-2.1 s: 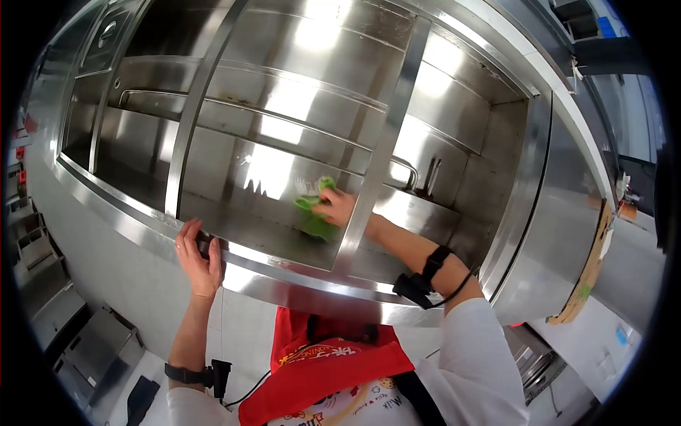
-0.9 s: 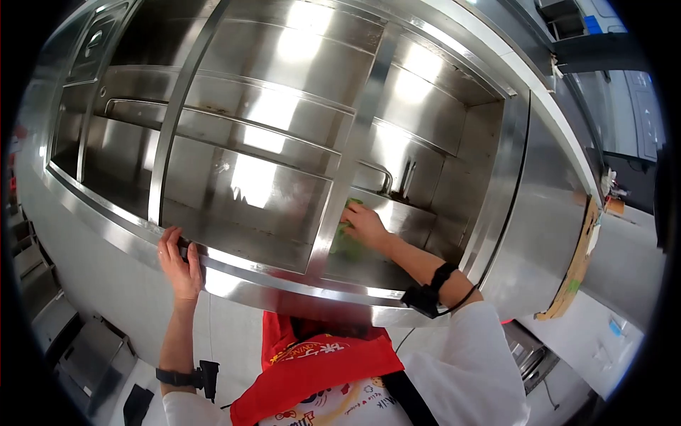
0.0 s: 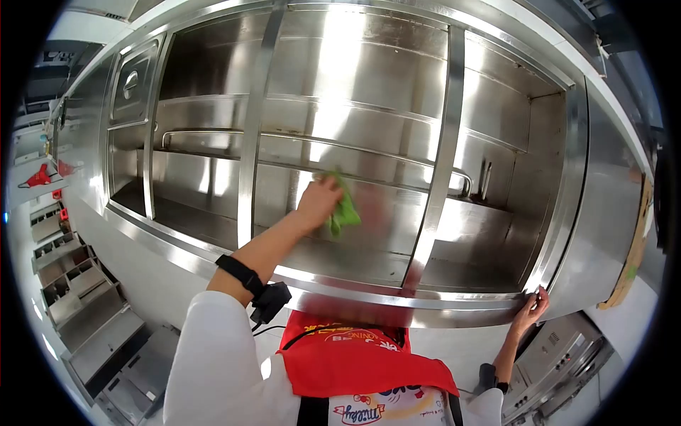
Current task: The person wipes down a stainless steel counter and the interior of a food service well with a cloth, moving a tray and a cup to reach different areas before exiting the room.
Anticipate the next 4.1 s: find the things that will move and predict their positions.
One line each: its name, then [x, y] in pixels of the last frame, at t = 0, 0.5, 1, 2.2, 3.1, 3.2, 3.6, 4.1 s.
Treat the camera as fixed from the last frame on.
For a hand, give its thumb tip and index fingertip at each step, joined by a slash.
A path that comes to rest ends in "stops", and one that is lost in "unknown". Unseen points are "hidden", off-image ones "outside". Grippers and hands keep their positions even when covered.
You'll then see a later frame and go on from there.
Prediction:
green cleaning cloth: [340, 206] [337, 200] [331, 116] [423, 151] [407, 170] [395, 164] [396, 144] [402, 134]
left hand: [331, 205]/[336, 197] [337, 213]/[321, 199] [323, 127]/[318, 114] [407, 155]/[416, 153] [389, 177]/[397, 172] [384, 173]/[393, 168] [387, 143]/[396, 137] [397, 142]/[403, 129]

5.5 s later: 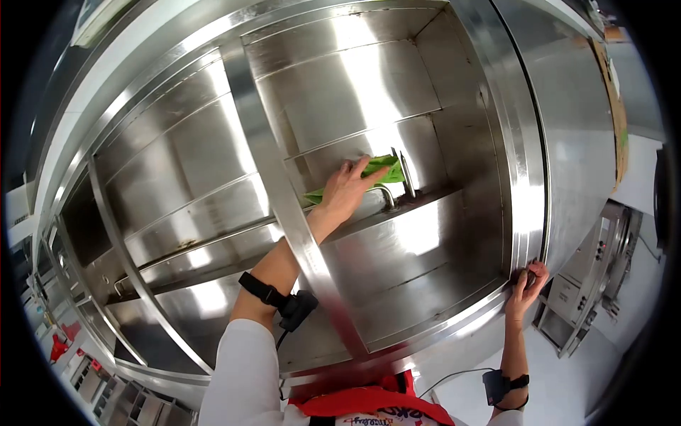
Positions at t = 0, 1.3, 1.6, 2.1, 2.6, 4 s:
green cleaning cloth: [375, 173] [246, 211] [230, 280] [138, 330] [161, 276] [133, 253]
left hand: [351, 188]/[384, 171] [242, 227]/[248, 221] [215, 295]/[223, 287] [139, 337]/[137, 327] [158, 286]/[162, 279] [137, 270]/[134, 259]
right hand: [526, 274]/[530, 268] [529, 276]/[532, 270] [530, 275]/[535, 269] [517, 284]/[522, 274] [445, 356]/[453, 346] [429, 369]/[432, 362]

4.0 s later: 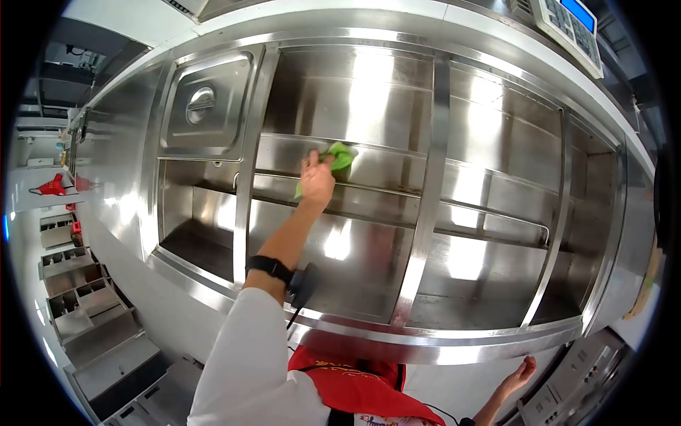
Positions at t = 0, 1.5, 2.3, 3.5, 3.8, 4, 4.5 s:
green cleaning cloth: [336, 159] [317, 341] [479, 381] outside outside outside outside
left hand: [325, 178]/[332, 165] [312, 345]/[323, 324] [490, 378]/[487, 377] outside outside outside outside
right hand: [526, 364]/[530, 359] [449, 384]/[449, 382] outside outside outside outside outside

